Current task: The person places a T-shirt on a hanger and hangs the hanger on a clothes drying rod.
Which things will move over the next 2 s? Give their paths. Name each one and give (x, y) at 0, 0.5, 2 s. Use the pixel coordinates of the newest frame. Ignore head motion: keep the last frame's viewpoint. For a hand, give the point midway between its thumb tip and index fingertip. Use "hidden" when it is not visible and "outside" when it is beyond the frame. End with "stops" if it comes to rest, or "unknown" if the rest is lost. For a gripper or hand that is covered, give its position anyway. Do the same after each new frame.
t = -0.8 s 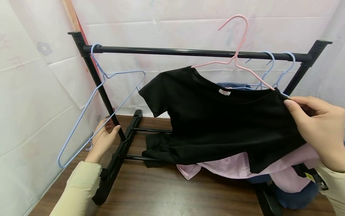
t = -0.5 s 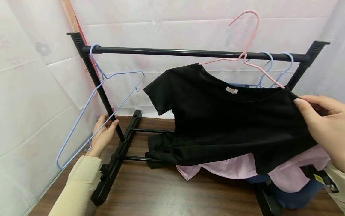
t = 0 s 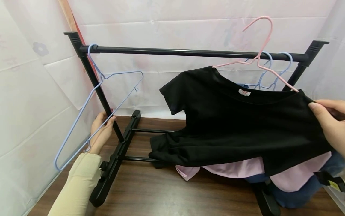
right hand: (309, 102) (299, 110) unknown

